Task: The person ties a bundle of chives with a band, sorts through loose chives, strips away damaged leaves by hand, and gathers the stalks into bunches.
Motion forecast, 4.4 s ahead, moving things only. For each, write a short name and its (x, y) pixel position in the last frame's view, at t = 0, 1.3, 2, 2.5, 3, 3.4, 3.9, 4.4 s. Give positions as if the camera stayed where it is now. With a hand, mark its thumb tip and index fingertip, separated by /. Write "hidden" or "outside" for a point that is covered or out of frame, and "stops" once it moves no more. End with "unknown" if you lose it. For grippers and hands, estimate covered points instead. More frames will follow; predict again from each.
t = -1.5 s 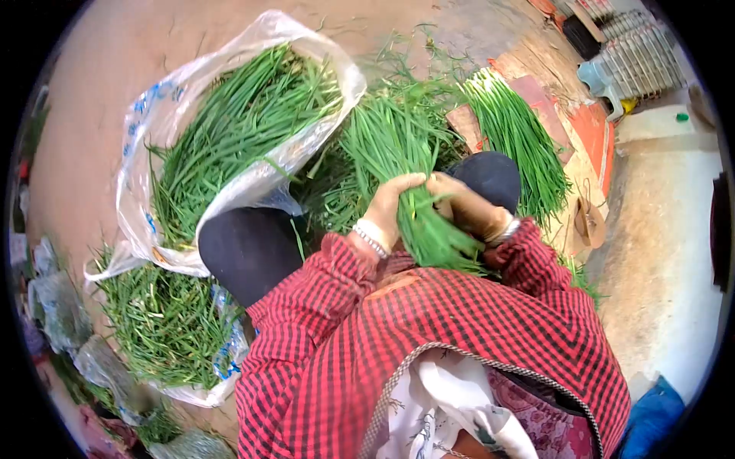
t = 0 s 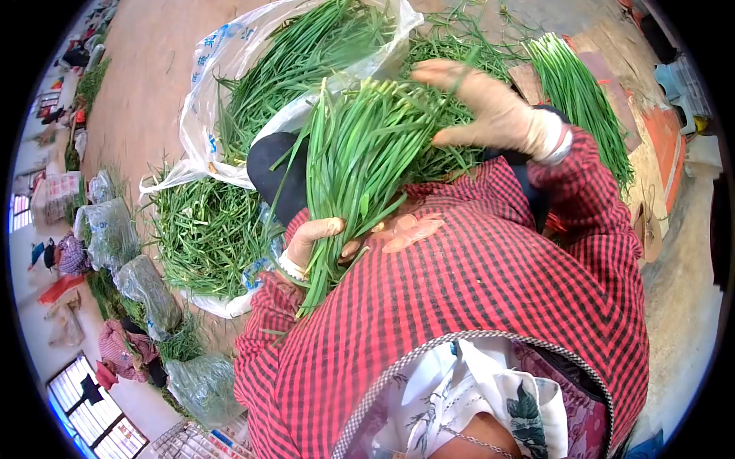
handful of green chives: (356, 166) (377, 176) (375, 176) (377, 175) (375, 178) (382, 205) (363, 182) (375, 182)
left hand: (336, 219)/(370, 208) (359, 250)/(365, 210) (352, 254)/(361, 218) (354, 251)/(359, 204) (342, 244)/(349, 190) (346, 242)/(353, 181) (298, 229)/(327, 168) (308, 213)/(340, 168)
right hand: (444, 135)/(424, 73) (384, 96)/(386, 46) (438, 97)/(435, 90) (435, 123)/(431, 119) (471, 67)/(477, 47) (374, 175)/(367, 162) (479, 75)/(482, 73) (424, 121)/(417, 117)

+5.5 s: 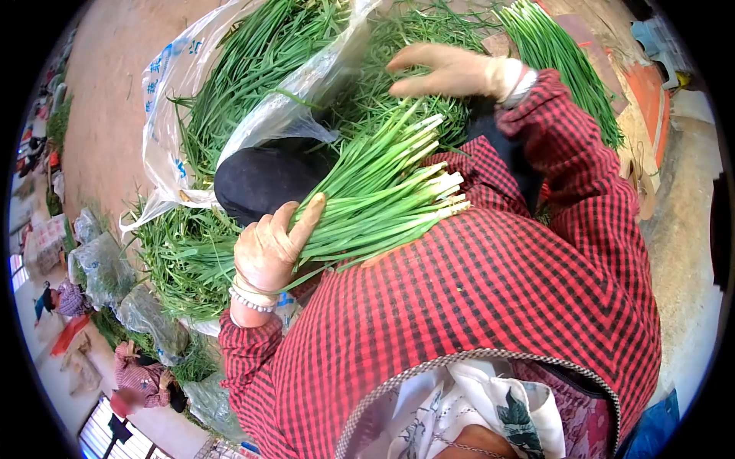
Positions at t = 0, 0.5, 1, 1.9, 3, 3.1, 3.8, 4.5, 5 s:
handful of green chives: (362, 201) (357, 198) (344, 190) (358, 190) (307, 171) (309, 171) (329, 164) (342, 185) (375, 176)
left hand: (293, 239)/(317, 196) (290, 255)/(309, 194) (290, 243)/(292, 194) (294, 228)/(305, 186) (317, 231)/(304, 196) (320, 235)/(307, 200) (324, 233)/(322, 203) (338, 218)/(357, 210) (364, 229)/(374, 215)
right hand: (404, 86)/(403, 73) (433, 69)/(436, 64) (423, 75)/(420, 83) (399, 75)/(390, 89) (421, 66)/(409, 73) (435, 60)/(422, 66) (427, 44)/(428, 29) (367, 178)/(310, 134) (322, 60)/(322, 64)

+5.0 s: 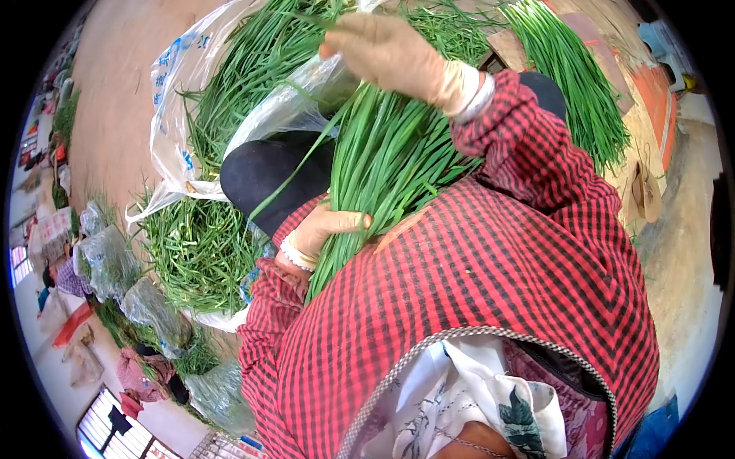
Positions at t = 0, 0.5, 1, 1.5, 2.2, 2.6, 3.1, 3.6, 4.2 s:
handful of green chives: (379, 166) (364, 151) (344, 171) (366, 153) (371, 168) (371, 163) (364, 160) (331, 145) (388, 19)
left hand: (367, 218)/(378, 206) (329, 225)/(342, 205) (324, 194)/(360, 198) (344, 218)/(360, 204) (353, 237)/(359, 207) (350, 246)/(357, 211) (343, 250)/(350, 215) (324, 225)/(334, 204) (420, 105)/(369, 52)
right hand: (327, 52)/(327, 56) outside (372, 151)/(349, 128) outside (408, 79)/(389, 61) (509, 16)/(503, 16) (407, 38)/(397, 48) (443, 22)/(436, 11) (392, 40)/(369, 19)

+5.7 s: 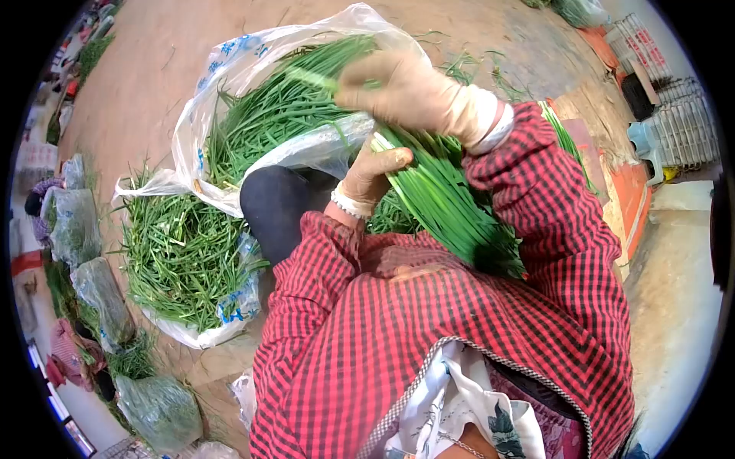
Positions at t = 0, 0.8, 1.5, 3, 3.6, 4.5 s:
handful of green chives: (448, 204) (448, 201) (445, 204) (354, 169) (538, 114) (658, 231)
left hand: (404, 153)/(412, 113) (389, 149)/(416, 114) (381, 130)/(397, 112) (220, 91)/(242, 17) (608, 109)/(567, 32) (461, 142)/(457, 140)
right hand: (352, 86)/(351, 71) (363, 119)/(353, 86) (433, 124)/(415, 111) (422, 197)/(423, 183) (505, 176)/(549, 74) (685, 203)/(678, 191)

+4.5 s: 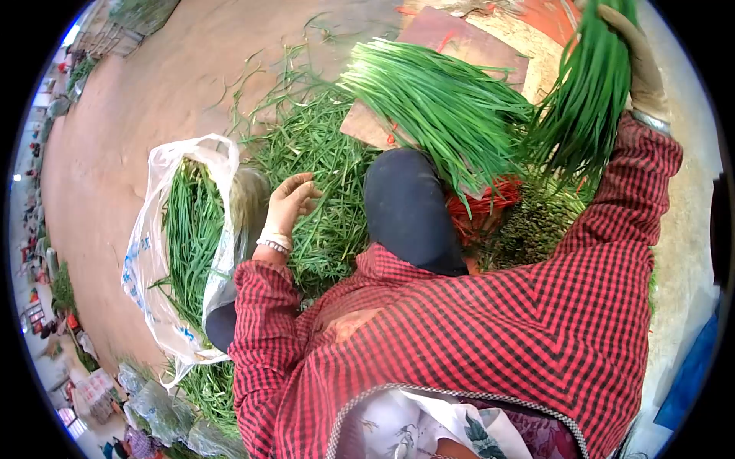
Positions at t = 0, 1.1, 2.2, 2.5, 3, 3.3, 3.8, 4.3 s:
large bundle of cleaned chives: (436, 103) (436, 103) (436, 103) (436, 103) (436, 103) (398, 78) (400, 87) (403, 90)
red tie band: (393, 133) hidden (381, 136) (378, 133) (383, 155) (396, 137) (400, 122) (385, 110)
left hand: (309, 182)/(311, 176) (390, 122)/(383, 119) (368, 136)/(369, 132) (361, 119)/(372, 120) (375, 134)/(379, 133) (382, 127)/(386, 123) (386, 116)/(392, 117) (376, 110)/(380, 111)
right hand: (603, 15)/(581, 2) (408, 42)/(414, 42) (423, 47)/(424, 46) (407, 48)/(408, 47) (407, 44)/(406, 45) (399, 55)/(394, 53) (378, 82)/(375, 77) (386, 102)/(378, 93)

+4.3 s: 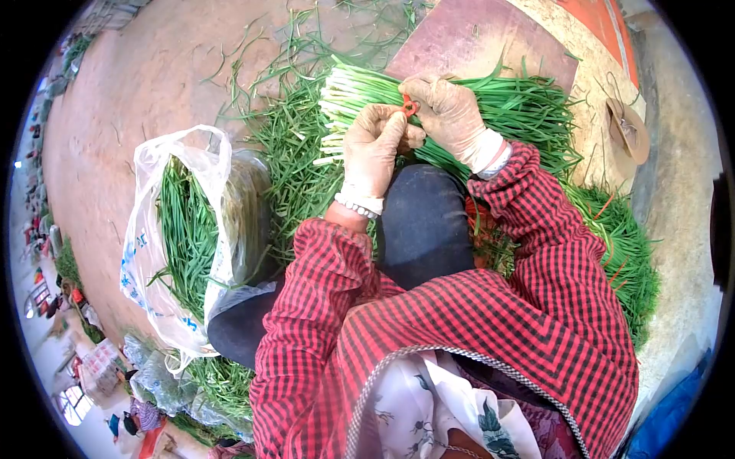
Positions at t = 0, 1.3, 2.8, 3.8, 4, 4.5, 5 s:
large bundle of cleaned chives: (448, 117) (446, 117) (539, 75) (481, 33) (528, 27) (517, 16) (495, 58)
red tie band: (410, 108) (407, 111) (475, 67) (453, 45) (477, 56) (420, 60) (424, 87)
left hand: (400, 115)/(404, 115) (367, 95)/(375, 81) (442, 109)/(422, 28) (474, 96)/(445, 40) (493, 134)/(470, 26) (433, 98)/(411, 49) (423, 138)/(382, 86)
right hand: (413, 103)/(403, 91) (411, 86)/(412, 84) (482, 95)/(480, 93) (461, 122)/(481, 68) (482, 134)/(510, 65) (414, 112)/(413, 82) (437, 104)/(428, 97)

